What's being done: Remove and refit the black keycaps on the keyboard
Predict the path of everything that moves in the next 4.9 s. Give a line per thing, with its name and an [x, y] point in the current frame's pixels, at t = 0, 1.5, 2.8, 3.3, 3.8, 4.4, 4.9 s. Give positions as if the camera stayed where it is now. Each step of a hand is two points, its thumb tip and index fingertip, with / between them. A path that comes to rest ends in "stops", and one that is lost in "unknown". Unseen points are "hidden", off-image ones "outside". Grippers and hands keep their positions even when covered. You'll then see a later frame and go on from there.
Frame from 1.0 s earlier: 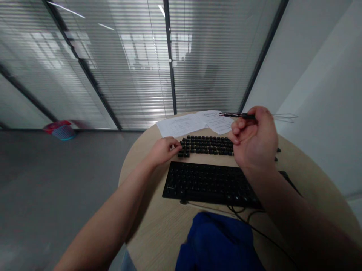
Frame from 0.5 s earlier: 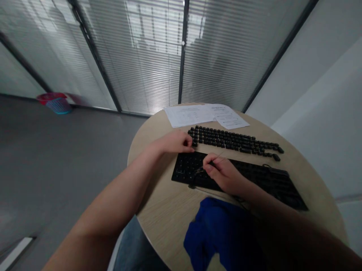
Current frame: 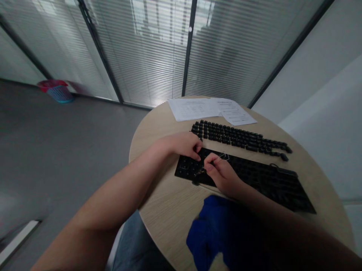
wire keycap puller with black handle: [210, 163] [217, 163] [232, 140] [241, 139] stops
small black keycap: hidden [195, 176] [210, 135] [212, 139] [207, 138] stops
left hand: [198, 159]/[195, 156] [197, 159]/[193, 154] [202, 136]/[201, 135] [205, 140]/[206, 141] [204, 141]/[204, 141] [203, 140]/[203, 140] [203, 139]/[203, 137]
right hand: [203, 165]/[206, 170] [211, 160]/[211, 165] [231, 131]/[229, 140] [247, 128]/[243, 136] [244, 129]/[240, 136] stops

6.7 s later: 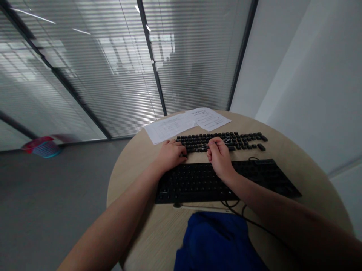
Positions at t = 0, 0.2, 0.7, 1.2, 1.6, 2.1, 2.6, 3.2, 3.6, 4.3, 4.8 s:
wire keycap puller with black handle: [211, 146] [211, 146] [211, 146] [212, 146] [195, 168] [197, 175] [214, 179] [212, 181] [214, 186] stops
left hand: [185, 157]/[184, 155] [185, 157]/[184, 154] [186, 157]/[185, 155] [169, 141]/[165, 148] [184, 173]/[177, 173] [185, 178]/[182, 175] stops
right hand: [208, 140]/[210, 145] [208, 140]/[209, 145] [208, 140]/[210, 146] [209, 140]/[212, 145] [188, 167]/[194, 172] [189, 181]/[196, 186] [206, 181]/[210, 187] [203, 188]/[208, 192] [203, 195]/[208, 198] [205, 194]/[212, 199] [206, 192]/[212, 196]

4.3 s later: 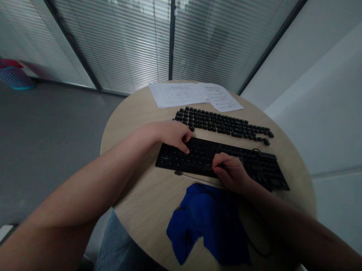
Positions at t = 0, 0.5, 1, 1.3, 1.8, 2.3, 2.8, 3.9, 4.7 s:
wire keycap puller with black handle: [222, 164] [223, 164] [234, 151] [249, 160] [260, 147] [253, 147] [240, 152] [235, 148] hidden
long black spacebar keycap: [200, 170] [200, 170] [190, 178] [190, 179] [187, 178] [200, 150] [217, 137] [214, 135] [211, 135]
left hand: [186, 152]/[183, 145] [186, 152]/[184, 145] [187, 149]/[184, 146] [196, 151]/[190, 150] [202, 175]/[205, 169] [209, 143]/[211, 135] [208, 135]/[198, 130] [202, 133]/[204, 130] [171, 102]/[174, 103]
right hand: [210, 168]/[214, 174] [213, 167]/[215, 172] [230, 150]/[227, 155] [248, 159]/[238, 167] [265, 146]/[245, 154] [243, 142]/[231, 143] [225, 146]/[218, 142] [221, 143]/[220, 138] [219, 136]/[216, 136]

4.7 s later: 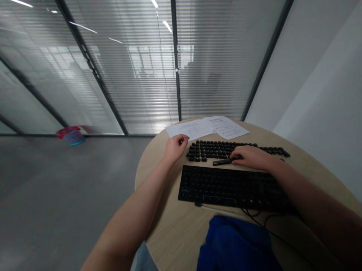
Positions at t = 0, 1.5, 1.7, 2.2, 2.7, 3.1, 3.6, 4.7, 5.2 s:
wire keycap puller with black handle: hidden hidden hidden hidden hidden hidden [271, 173] [283, 160] [271, 158]
left hand: [187, 140]/[189, 139] [193, 141]/[195, 141] [192, 141]/[194, 141] [193, 141]/[195, 141] [193, 141]/[196, 142] [200, 150]/[202, 152] [209, 177]/[212, 171] [205, 169]/[207, 170] [210, 163]/[207, 166]
right hand: [233, 162]/[231, 161] [223, 161]/[222, 161] [222, 161]/[222, 161] [223, 161]/[224, 161] [223, 158]/[224, 158] [238, 145]/[238, 149] [262, 174]/[259, 175] [283, 152]/[264, 156] [271, 159]/[265, 157]

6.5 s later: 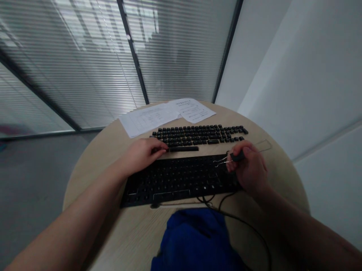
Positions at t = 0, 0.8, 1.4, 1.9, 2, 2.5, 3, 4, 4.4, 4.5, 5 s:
wire keycap puller with black handle: [239, 157] [246, 146] [244, 147] [230, 161] [231, 165] [231, 159] [234, 162] [230, 161] [231, 158] [231, 157] hidden
long black spacebar keycap: [184, 149] [185, 147] [188, 149] [205, 157] [204, 159] [198, 152] [198, 155] [199, 156] [204, 152] [204, 150] [190, 149]
left hand: [165, 151]/[166, 151] [185, 149]/[183, 148] [189, 146]/[188, 148] [201, 159]/[203, 161] [201, 161]/[204, 164] [183, 151]/[186, 141] [181, 155]/[185, 149] [186, 160]/[187, 156] [173, 147]/[174, 148] [162, 136]/[163, 138] [138, 122]/[141, 123]
right hand: [240, 146]/[236, 154] [251, 136]/[244, 145] [248, 138]/[243, 145] [223, 158]/[214, 156] [216, 167]/[209, 161] [214, 161]/[213, 145] [215, 160]/[218, 140] [217, 159]/[211, 155] [217, 158]/[213, 154] [217, 156]/[214, 152] [200, 150]/[199, 148]

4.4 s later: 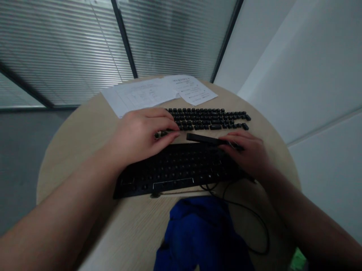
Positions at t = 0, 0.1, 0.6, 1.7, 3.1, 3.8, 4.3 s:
wire keycap puller with black handle: [238, 147] [237, 145] hidden hidden [223, 157] [217, 159] [214, 173]
long black spacebar keycap: [207, 139] [207, 137] [189, 135] [183, 134] stops
left hand: [176, 133]/[176, 133] [162, 118]/[163, 120] [128, 97]/[132, 100] [127, 96]/[132, 98] [185, 161]/[177, 162] [184, 168]/[177, 165] [183, 168]/[178, 165]
right hand: [222, 145]/[217, 141] [221, 143]/[217, 140] [201, 136]/[198, 134] [185, 136]/[184, 134] [222, 158]/[215, 160] [206, 167]/[209, 170] [202, 181]/[207, 181]

